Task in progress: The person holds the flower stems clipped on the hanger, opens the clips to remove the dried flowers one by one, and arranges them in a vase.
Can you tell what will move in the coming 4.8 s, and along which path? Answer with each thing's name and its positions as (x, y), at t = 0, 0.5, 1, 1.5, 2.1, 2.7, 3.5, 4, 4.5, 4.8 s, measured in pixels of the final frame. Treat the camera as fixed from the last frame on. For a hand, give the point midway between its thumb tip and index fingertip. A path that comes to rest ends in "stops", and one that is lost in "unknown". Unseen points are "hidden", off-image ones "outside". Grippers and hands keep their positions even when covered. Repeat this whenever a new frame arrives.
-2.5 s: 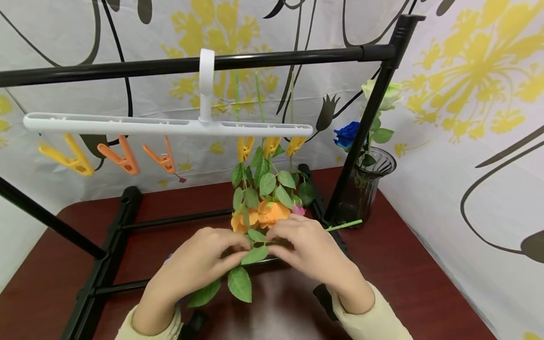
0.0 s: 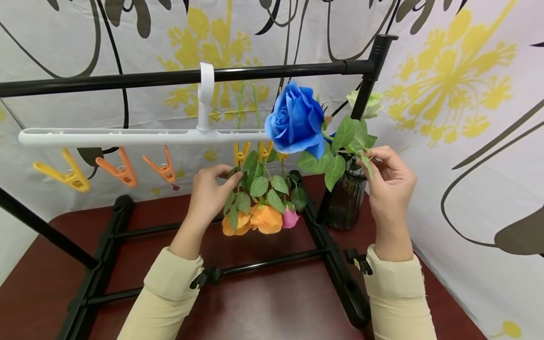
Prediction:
blue rose with leafy stem: (314, 135) (319, 119) (358, 103) (367, 112) (377, 115) (369, 123) (367, 133) stops
large orange rose with stem: (237, 199) (223, 197) (227, 201) (222, 200) (222, 202) (223, 206) (233, 209) (238, 213) (244, 215) (243, 216)
left hand: (246, 173) (237, 173) (239, 176) (235, 176) (235, 178) (237, 180) (246, 184) (250, 186) stops
right hand: (365, 156) (358, 144) (367, 147) (369, 154) (371, 162) (385, 157) (287, 170) (253, 163) (243, 161) (245, 161)

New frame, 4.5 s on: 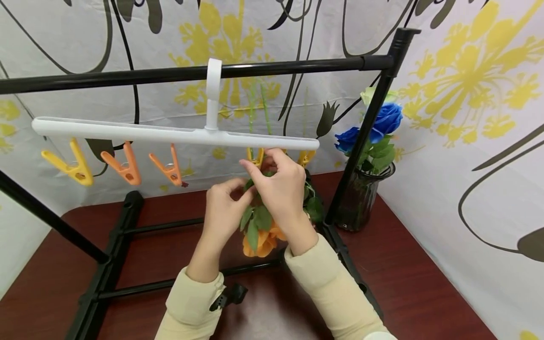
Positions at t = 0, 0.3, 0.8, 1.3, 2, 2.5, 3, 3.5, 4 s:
large orange rose with stem: (257, 217) (256, 218) (251, 224) (217, 257) (202, 288) (221, 279) (241, 281) (240, 286) (244, 277)
white hanger with colored clips: (197, 136) (196, 138) (196, 139) (212, 132) stops
left hand: (261, 189) (261, 189) (256, 195) (225, 232) (217, 264) (241, 254) (263, 253) (269, 258) (267, 223)
right hand: (254, 160) (256, 160) (253, 157) (265, 157) (288, 164) (283, 210) (262, 239) (274, 247) (289, 244)

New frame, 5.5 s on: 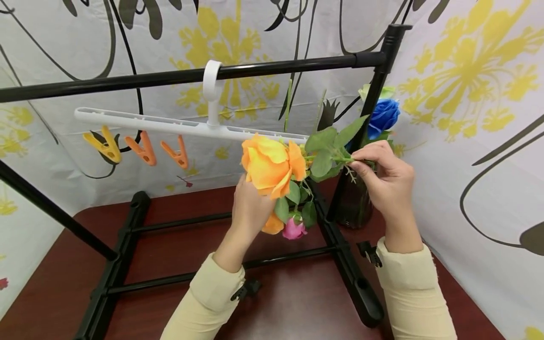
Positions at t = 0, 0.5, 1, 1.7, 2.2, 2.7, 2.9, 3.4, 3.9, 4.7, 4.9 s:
large orange rose with stem: (293, 162) (324, 132) (352, 128) (388, 123) (371, 139) (365, 145) stops
orange rose with leafy stem: (279, 206) (285, 200) (283, 201) (279, 210) (278, 215) (274, 219) (274, 221) (278, 216) (280, 220) (267, 217) (257, 222)
left hand: (282, 178) (291, 174) (288, 172) (288, 182) (288, 187) (284, 191) (284, 192) (289, 192) (293, 194) (281, 195) (276, 202)
right hand: (356, 161) (364, 146) (373, 152) (387, 162) (385, 157) (381, 164) (387, 162) (313, 180) (286, 168) (286, 161) (285, 158)

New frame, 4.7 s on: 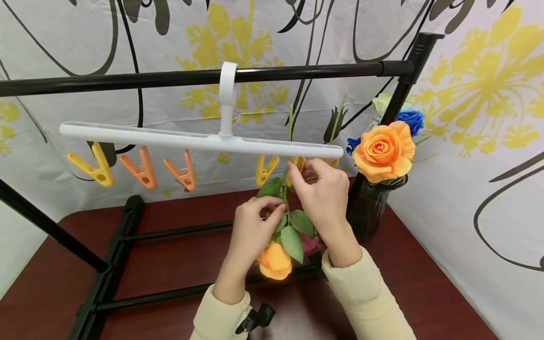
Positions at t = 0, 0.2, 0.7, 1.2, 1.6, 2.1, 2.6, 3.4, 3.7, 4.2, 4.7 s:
orange rose with leafy stem: (282, 233) (271, 237) (236, 264) (232, 277) (251, 279) (261, 277) (278, 258) (331, 210) (342, 189) (359, 173) (379, 148)
pink rose with thin stem: (311, 240) (311, 240) (311, 240) (311, 240) (311, 240) (311, 240) (311, 240) (311, 240) (313, 224) (315, 201) (306, 204)
left hand: (290, 205) (285, 212) (256, 243) (255, 262) (274, 265) (289, 264) (289, 206) (293, 154) (300, 158) (305, 167) (299, 168)
right hand: (298, 170) (297, 167) (306, 166) (322, 195) (295, 253) (298, 260) (320, 245) (386, 215) (389, 201) (400, 182) (401, 156)

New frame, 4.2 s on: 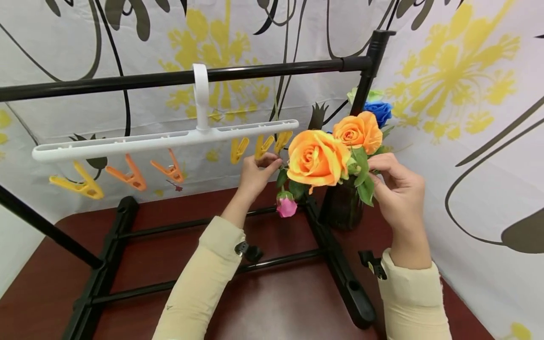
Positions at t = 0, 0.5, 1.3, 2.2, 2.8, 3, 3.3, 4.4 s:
orange rose with leafy stem: (329, 162) (347, 139) (399, 118) (393, 118) (406, 145) (410, 142) (400, 142) (390, 141)
pink rose with thin stem: (285, 189) (275, 193) (284, 199) (288, 201) (288, 201) (288, 200) (291, 201) (284, 210)
left hand: (286, 161) (280, 162) (282, 167) (282, 169) (281, 171) (281, 172) (281, 173) (288, 186)
right hand: (366, 170) (366, 145) (382, 146) (378, 151) (385, 158) (396, 151) (394, 153) (317, 172)

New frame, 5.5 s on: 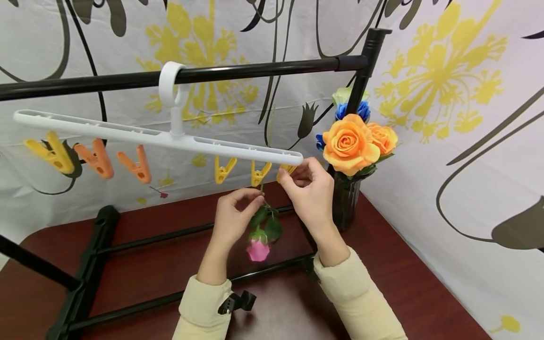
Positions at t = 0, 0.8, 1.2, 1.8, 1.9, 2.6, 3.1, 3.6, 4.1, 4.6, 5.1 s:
pink rose with thin stem: (261, 230) (217, 282) (234, 286) (254, 283) (256, 278) (302, 219) (325, 201) (327, 189) (335, 178) (339, 173) (382, 130)
white hanger with colored clips: (168, 140) (192, 143) stops
left hand: (268, 197) (247, 249) (269, 253) (291, 255) (290, 248) (307, 220) (345, 209) (358, 204) (350, 195) (352, 196) (357, 200)
right hand: (290, 171) (299, 192) (290, 229) (294, 253) (299, 251) (349, 213) (363, 191) (361, 175) (364, 170) (371, 174) (384, 158)

